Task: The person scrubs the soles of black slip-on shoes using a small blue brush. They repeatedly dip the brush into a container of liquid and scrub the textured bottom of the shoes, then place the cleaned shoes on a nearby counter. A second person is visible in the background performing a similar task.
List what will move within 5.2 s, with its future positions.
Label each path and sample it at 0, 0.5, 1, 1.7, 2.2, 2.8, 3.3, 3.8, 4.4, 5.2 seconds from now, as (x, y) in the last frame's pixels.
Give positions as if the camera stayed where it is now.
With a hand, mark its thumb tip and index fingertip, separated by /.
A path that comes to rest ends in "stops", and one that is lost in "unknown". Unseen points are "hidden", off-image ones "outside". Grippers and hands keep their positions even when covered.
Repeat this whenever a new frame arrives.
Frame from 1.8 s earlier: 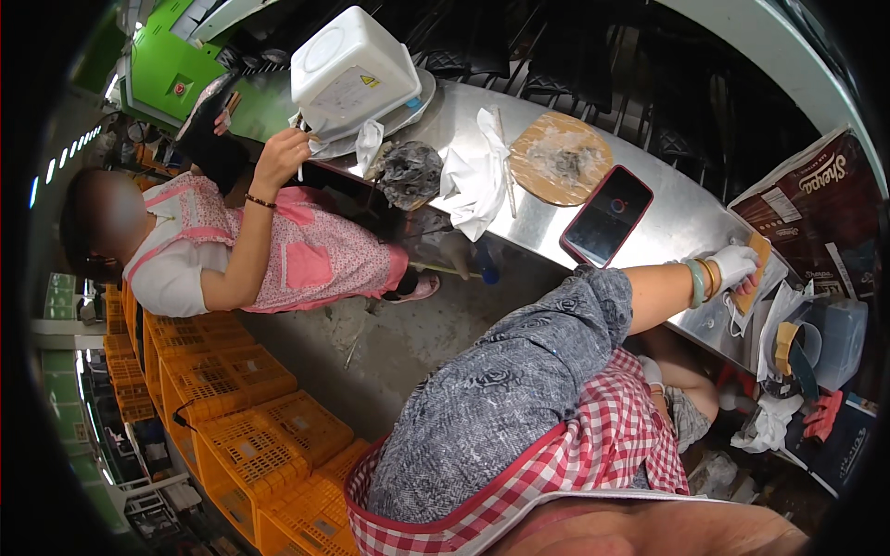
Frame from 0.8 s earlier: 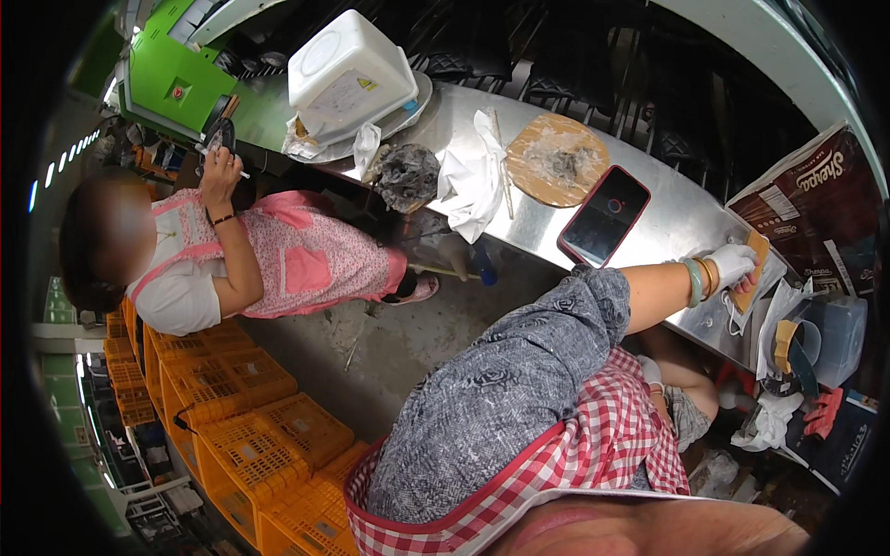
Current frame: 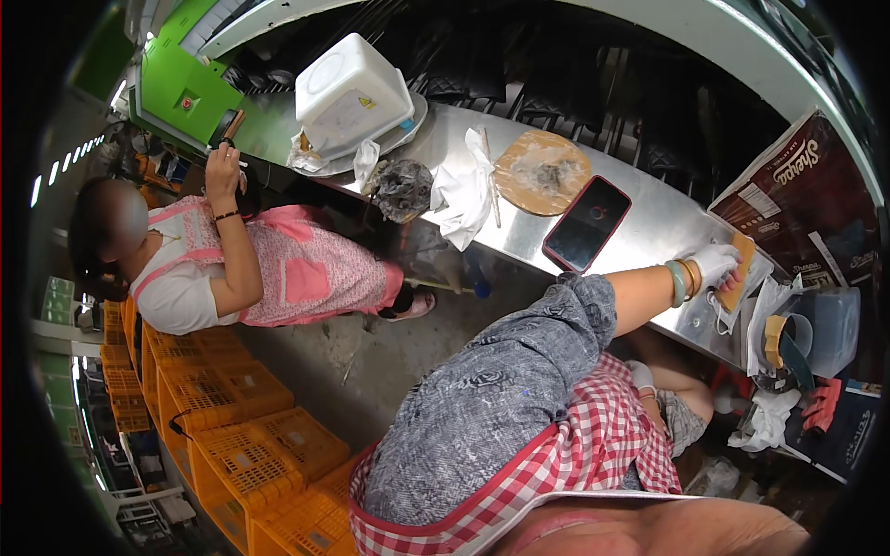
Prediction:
right hand: (621, 371)/(622, 365) (619, 369)/(620, 362) (622, 373)/(620, 364) (619, 370)/(619, 366) (620, 370)/(621, 365) (621, 369)/(622, 364) (620, 368)/(621, 363) (622, 367)/(623, 363) (631, 369)/(631, 368) (753, 412)/(753, 405)

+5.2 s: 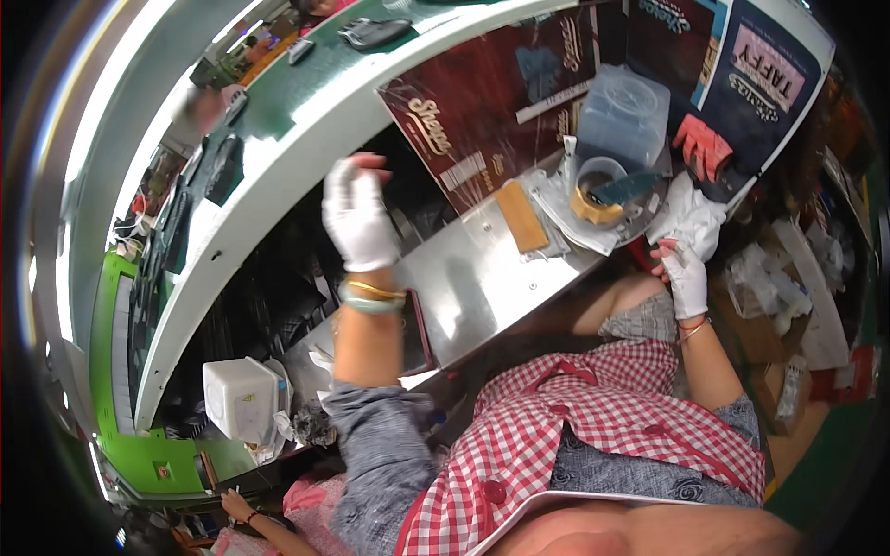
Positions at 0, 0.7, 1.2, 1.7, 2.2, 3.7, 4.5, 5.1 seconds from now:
teal textured brush: (624, 189) (624, 189) (616, 183) (619, 185) (623, 184) (507, 293) (496, 334) (465, 352)
black rubber shoe sole: hidden (224, 167) (416, 244) (477, 303) (488, 280) (479, 274) (493, 288) (499, 350)
left hand: (367, 171)/(369, 159) (212, 177)/(208, 174) (414, 349)/(378, 313) (458, 339)/(464, 325) (461, 299)/(488, 286) (429, 295)/(482, 276) (429, 293)/(493, 280) (449, 284)/(501, 293)
right hand: (665, 247)/(662, 241) (647, 179)/(647, 168) (616, 168)/(614, 162) (622, 167)/(623, 166) (633, 167)/(629, 169) (516, 270)/(511, 274) (498, 318)/(496, 319) (453, 340)/(456, 342)

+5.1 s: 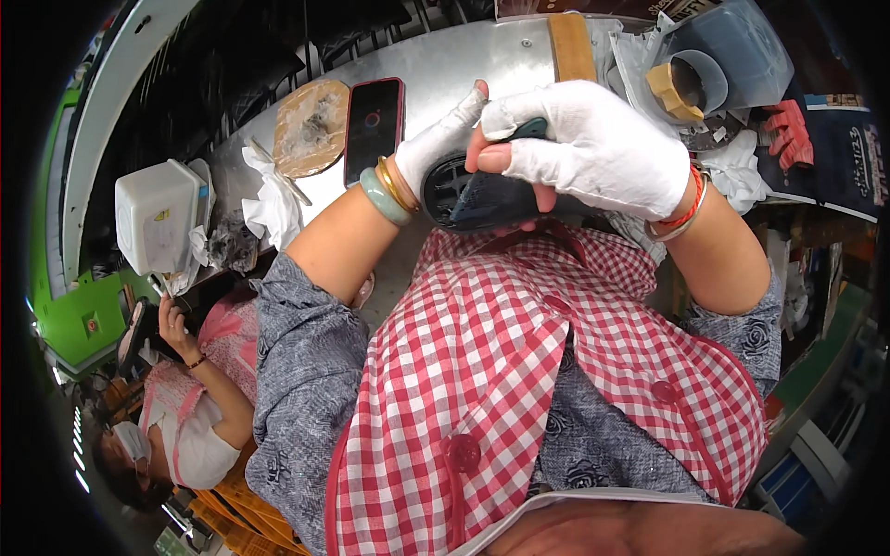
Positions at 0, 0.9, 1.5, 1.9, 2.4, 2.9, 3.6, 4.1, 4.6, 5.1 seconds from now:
teal textured brush: (498, 183) (708, 96) (710, 104) (616, 127) (585, 116) (586, 122) (626, 81) (608, 105) (561, 155) (538, 186)
black rubber shoe sole: (508, 192) (459, 29) (470, 117) (516, 88) (532, 84) (531, 80) (548, 91) (541, 92) (520, 93) (510, 108)
left hand: (478, 79)/(532, 121) (402, 76)/(439, 48) (405, 142)/(456, 136) (455, 118)/(522, 111) (478, 125)/(535, 114) (473, 128)/(527, 113) (496, 166)/(545, 142) (488, 159)/(544, 140) (451, 128)/(522, 129) (417, 124)/(500, 136)
right hand: (488, 157)/(483, 161) (751, 105)/(732, 93) (737, 100)/(723, 99) (673, 107)/(646, 105) (627, 104)/(595, 97) (628, 112)/(601, 106) (666, 79)/(638, 67) (647, 94)/(620, 88) (597, 140)/(573, 137) (569, 173)/(548, 169)

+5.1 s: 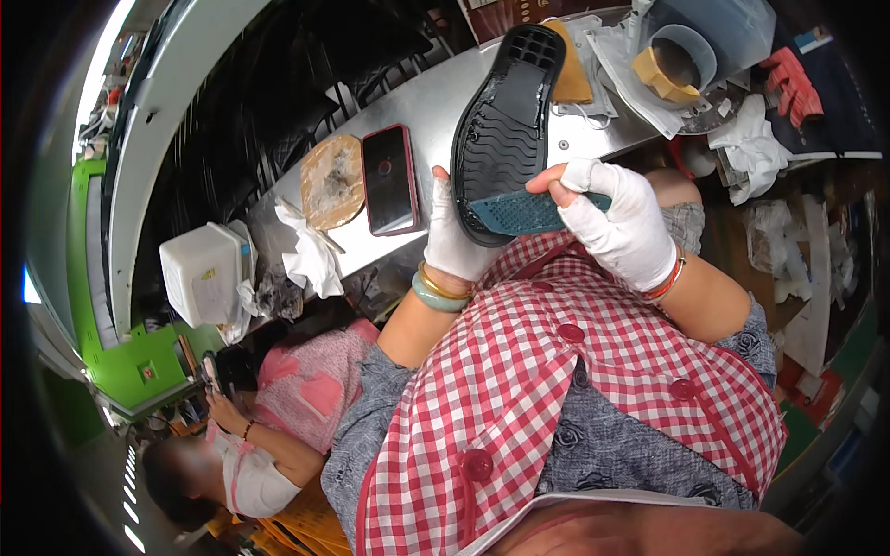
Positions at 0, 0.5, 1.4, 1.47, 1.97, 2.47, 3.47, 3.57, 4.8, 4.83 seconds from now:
teal textured brush: (528, 211) (439, 214) (444, 158) (448, 155) (490, 139) (511, 111) (681, 61) (675, 62) (572, 79) (569, 77)
black rubber shoe sole: (503, 135) (470, 157) (439, 150) (438, 149) (451, 143) (472, 135) outside hidden hidden hidden
left hand: (418, 169)/(503, 163) (396, 162)/(460, 158) (391, 115)/(427, 144) (390, 112)/(426, 146) (381, 96)/(416, 143) (383, 134)/(447, 130) (256, 81)/outside unknown
right hand: (555, 193)/(537, 193) (446, 186)/(441, 194) (445, 131)/(444, 140) (449, 127)/(447, 136) (504, 109)/(501, 118) (548, 121)/(530, 105) (707, 106)/(698, 75) (702, 106)/(696, 76) (597, 111)/(595, 87) (596, 110)/(594, 85)

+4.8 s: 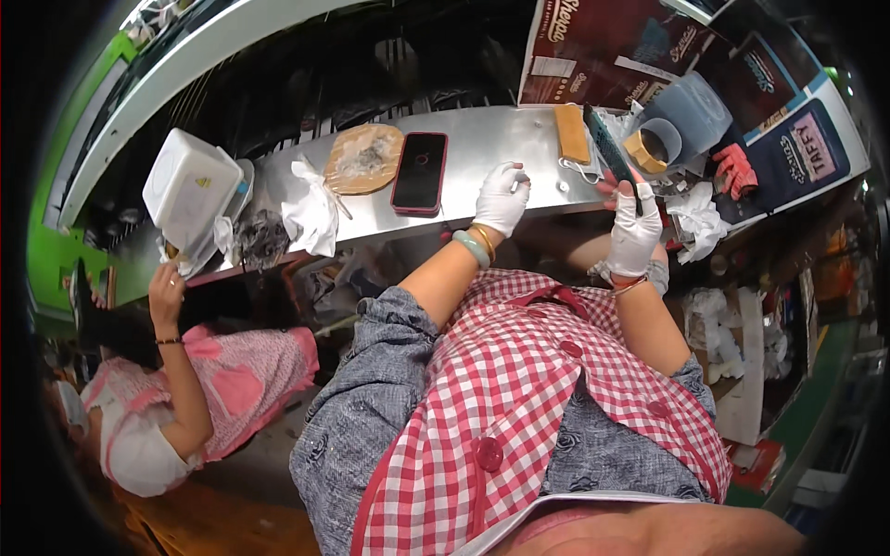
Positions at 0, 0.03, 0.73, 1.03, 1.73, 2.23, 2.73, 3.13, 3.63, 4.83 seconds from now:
teal textured brush: (610, 152) (609, 149) (578, 150) (583, 149) (584, 136) (569, 132) (570, 132) (573, 132) (574, 135) (571, 143)
left hand: (525, 184)/(525, 179) (524, 184)/(525, 179) (540, 189)/(539, 188) (539, 191)/(540, 188) (536, 180)/(534, 164) (540, 186)/(536, 162) (549, 191)/(545, 165) (552, 191)/(550, 164) (556, 195)/(552, 170) (547, 193)/(545, 166)
right hand: (623, 182)/(624, 163) (622, 181)/(624, 162) (596, 182)/(592, 163) (598, 185)/(601, 159) (576, 171)/(567, 152) (558, 167)/(550, 144) (559, 171)/(548, 146) (558, 167)/(552, 145) (561, 167)/(555, 149) (559, 183)/(549, 166)

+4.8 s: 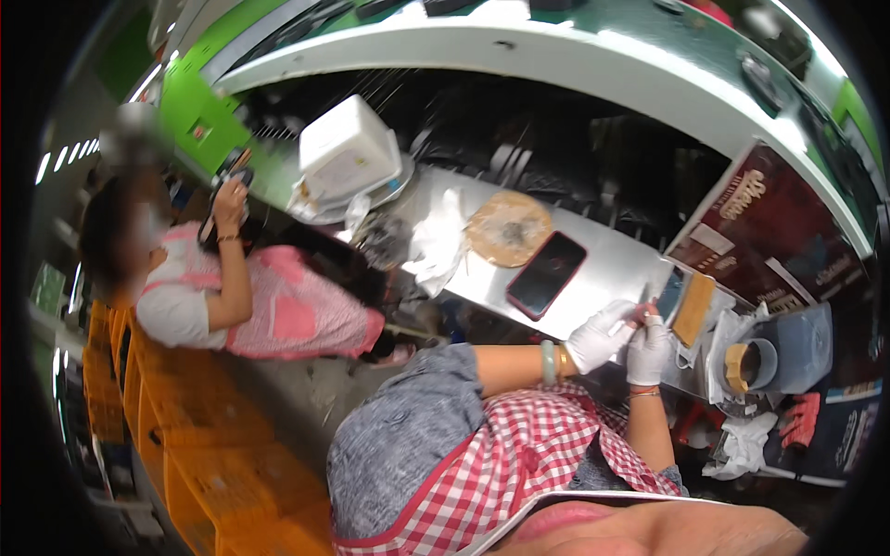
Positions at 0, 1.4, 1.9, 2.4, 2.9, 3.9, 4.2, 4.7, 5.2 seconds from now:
teal textured brush: (669, 297) (658, 294) (724, 337) (695, 328) (702, 315) (758, 360) (752, 362) (746, 364) (684, 330)
black rubber shoe sole: hidden (562, 32) (620, 299) (616, 306) (612, 313) (671, 299) (656, 304) (646, 309) (641, 310)
left hand: (631, 328)/(641, 307) (552, 48)/(546, 38) (580, 333)/(579, 301) (593, 296)/(610, 307) (601, 305)/(621, 315) (643, 289)/(664, 289) (629, 289)/(648, 295) (621, 290)/(643, 304) (603, 286)/(634, 311)
right hand: (645, 324)/(644, 307) (637, 330)/(639, 306) (697, 363)/(711, 343) (671, 349)/(679, 327) (683, 346)/(696, 324) (774, 361)/(771, 357) (769, 361)/(765, 358) (767, 372)/(762, 365) (712, 330)/(699, 326)

